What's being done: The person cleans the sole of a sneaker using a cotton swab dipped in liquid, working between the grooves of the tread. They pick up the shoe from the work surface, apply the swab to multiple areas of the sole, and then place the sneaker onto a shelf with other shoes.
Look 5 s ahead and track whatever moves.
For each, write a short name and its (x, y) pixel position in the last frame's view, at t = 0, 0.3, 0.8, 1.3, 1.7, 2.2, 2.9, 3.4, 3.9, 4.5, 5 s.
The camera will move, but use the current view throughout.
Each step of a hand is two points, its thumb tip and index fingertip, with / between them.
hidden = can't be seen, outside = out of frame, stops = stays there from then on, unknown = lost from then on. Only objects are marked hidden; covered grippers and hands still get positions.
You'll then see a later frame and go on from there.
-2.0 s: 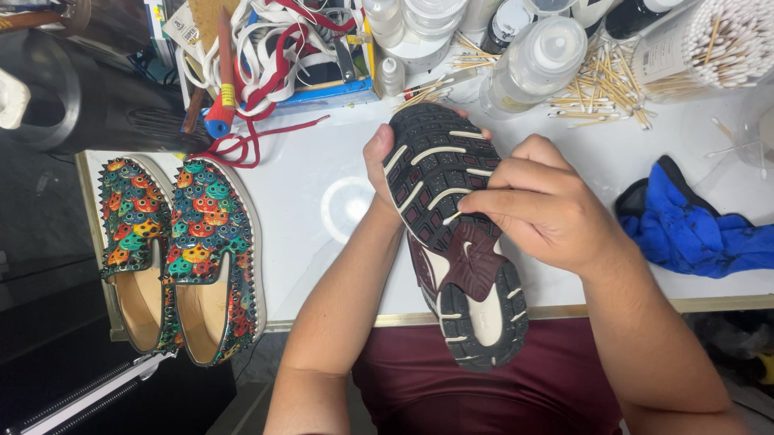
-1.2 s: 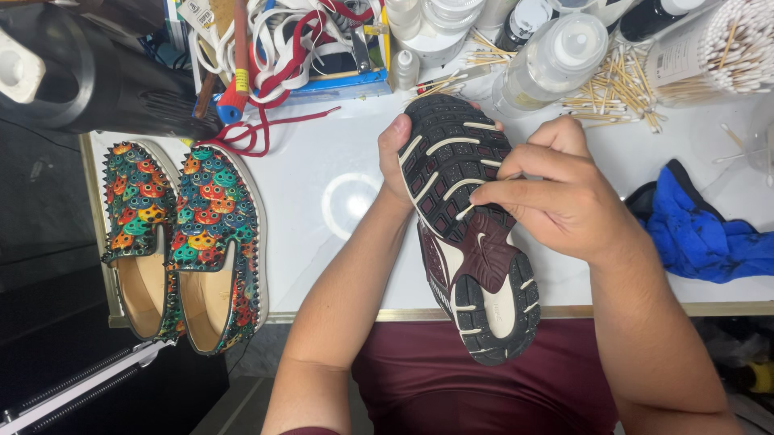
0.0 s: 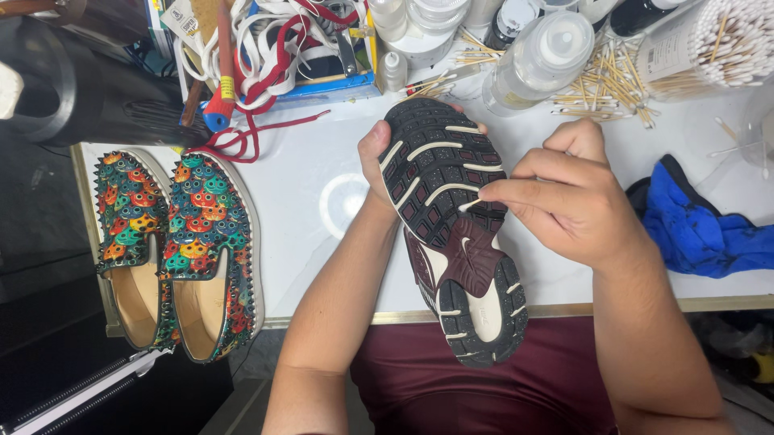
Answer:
maroon sneaker with black and cream sole: (453, 232) (454, 230) (456, 229) (450, 224) (449, 223) (450, 223) (451, 226) (405, 232) (364, 233) (403, 231) (400, 223)
wooden cotton swab: (481, 201) (501, 213) (484, 216) (475, 210) (470, 200) (468, 195) (482, 202) (599, 114) hidden hidden hidden
left hand: (378, 120)/(458, 109) (374, 123)/(452, 113) (370, 127)/(448, 108) (368, 127)/(443, 103) (368, 127)/(443, 101) (376, 129)/(443, 106) (362, 122)/(431, 94) (332, 120)/(423, 121) (274, 129)/(378, 125) (318, 129)/(414, 119) (305, 127)/(400, 111)
right hand: (500, 203)/(485, 194) (519, 219)/(511, 205) (494, 227)/(493, 212) (482, 226)/(482, 208) (477, 215)/(482, 202) (474, 211)/(474, 197) (498, 210)/(495, 204) (586, 137)/(591, 136) (472, 156)/(473, 141) (418, 118)/(408, 97) (429, 115)/(427, 98)

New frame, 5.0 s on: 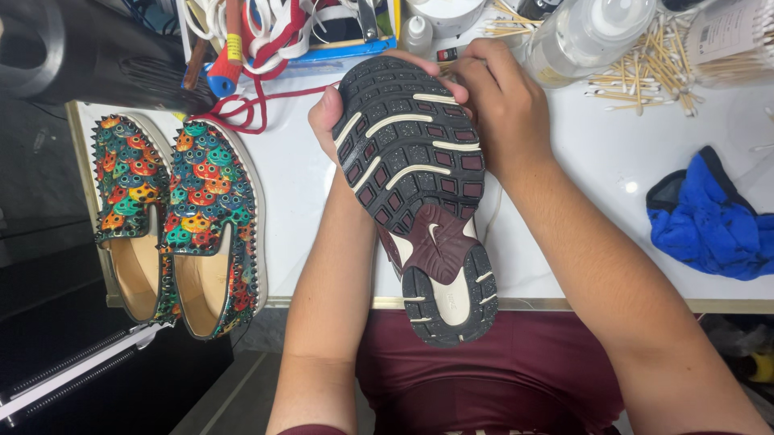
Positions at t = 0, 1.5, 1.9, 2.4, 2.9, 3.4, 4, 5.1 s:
maroon sneaker with black and cream sole: (421, 203) (429, 197) (429, 199) (432, 199) (432, 199) (435, 200) stops
wooden cotton swab: hidden (520, 216) (501, 224) (503, 228) (495, 226) (507, 220) (510, 225) (491, 228)
left hand: (324, 93)/(427, 80) (320, 85)/(420, 66) (319, 90)/(416, 67) (328, 92)/(416, 64) (330, 91)/(421, 73) (335, 93)/(423, 74) (339, 92)/(430, 73) (340, 89)/(432, 69)
right hand: (455, 88)/(456, 68) (524, 210)/(520, 203) (505, 226)/(501, 215) (510, 228)/(502, 215) (508, 226)/(497, 216) (509, 222)/(499, 212) (524, 228)/(514, 216) (504, 237)/(491, 224)

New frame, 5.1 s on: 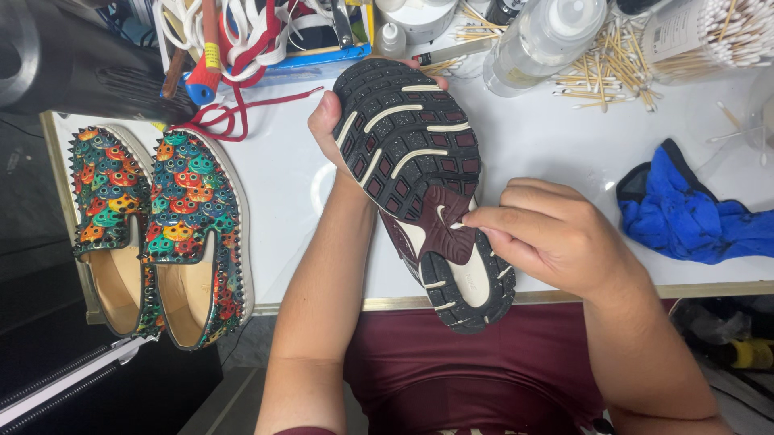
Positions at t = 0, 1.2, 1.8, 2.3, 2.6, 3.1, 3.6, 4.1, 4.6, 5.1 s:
maroon sneaker with black and cream sole: (426, 197) (428, 197) (427, 197) (427, 195) (427, 196) (442, 193) (436, 191) (431, 188) stops
wooden cotton swab: (475, 224) (488, 220) (491, 217) (489, 219) (512, 183) (656, 33) (629, 117) (506, 233) (486, 225) (496, 224)
left hand: (322, 92)/(412, 70) (325, 92)/(420, 65) (324, 91)/(420, 69) (326, 88)/(419, 67) (325, 90)/(419, 68) (339, 82)/(435, 58) (329, 84)/(422, 60) (323, 84)/(416, 62) (324, 86)/(414, 56) (316, 89)/(404, 60)
right hand: (489, 232)/(475, 219) (498, 219)/(485, 212) (497, 216)/(487, 213) (493, 222)/(484, 219) (521, 182)/(518, 174) (647, 26)/(648, 27) (604, 115)/(603, 108) (509, 236)/(510, 222) (496, 236)/(494, 216) (510, 241)/(503, 217)

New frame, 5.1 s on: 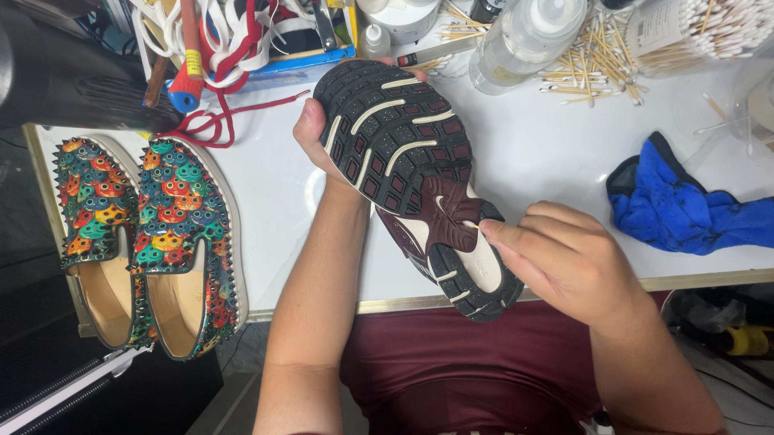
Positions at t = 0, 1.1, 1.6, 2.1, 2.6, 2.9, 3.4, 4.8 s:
wooden cotton swab: (485, 228) (496, 237) (494, 234) (501, 236) (491, 229) (503, 242) (497, 237) (501, 243)
right hand: (500, 245)/(491, 221) (506, 245)/(504, 225) (504, 244)/(500, 221) (512, 248)/(509, 224) (499, 234)/(495, 218) (509, 245)/(511, 231) (507, 243)/(505, 227) (509, 252)/(506, 235)

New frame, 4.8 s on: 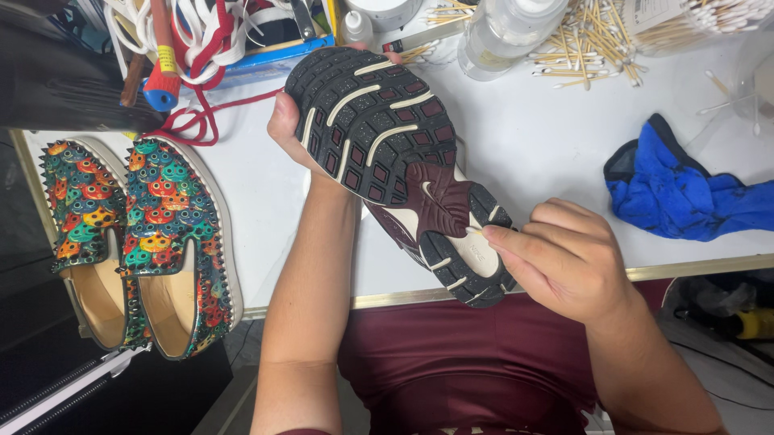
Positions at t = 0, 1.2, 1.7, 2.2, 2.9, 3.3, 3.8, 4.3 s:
maroon sneaker with black and cream sole: (402, 179) (377, 250) (379, 276) (397, 276) (417, 276) (424, 275) stops
wooden cotton swab: (487, 233) (488, 182) (474, 178) (454, 238) (459, 239) (461, 238) (454, 246) (458, 246)
left hand: (274, 93)/(357, 52) (246, 177)/(332, 178) (439, 204)/(488, 167) (423, 190)/(464, 172) (433, 191)/(473, 169) stops
right hand: (496, 242)/(491, 225) (481, 183)/(481, 176) (463, 186)/(469, 169) (462, 243)/(450, 227) (477, 239)/(454, 234) (478, 238)/(454, 231) (478, 248)/(452, 240) (473, 252)/(454, 238)

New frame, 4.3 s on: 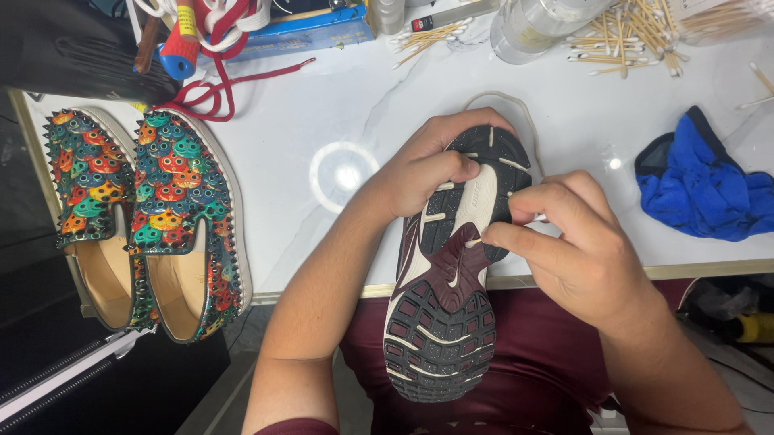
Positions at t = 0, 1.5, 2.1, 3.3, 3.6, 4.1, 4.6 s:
maroon sneaker with black and cream sole: (453, 263) (459, 259) (459, 255) (443, 234) stops
left hand: (466, 176)/(508, 148) (465, 170)/(508, 136) (463, 169)/(507, 132) (424, 149)/(468, 108) (424, 150)/(469, 107) (426, 152)/(468, 109) (431, 152)/(470, 110)
right hand: (506, 243)/(488, 228) (511, 242)/(489, 230) (510, 241)/(491, 231) (678, 13)/(668, 26) outside outside (499, 224)/(513, 215)

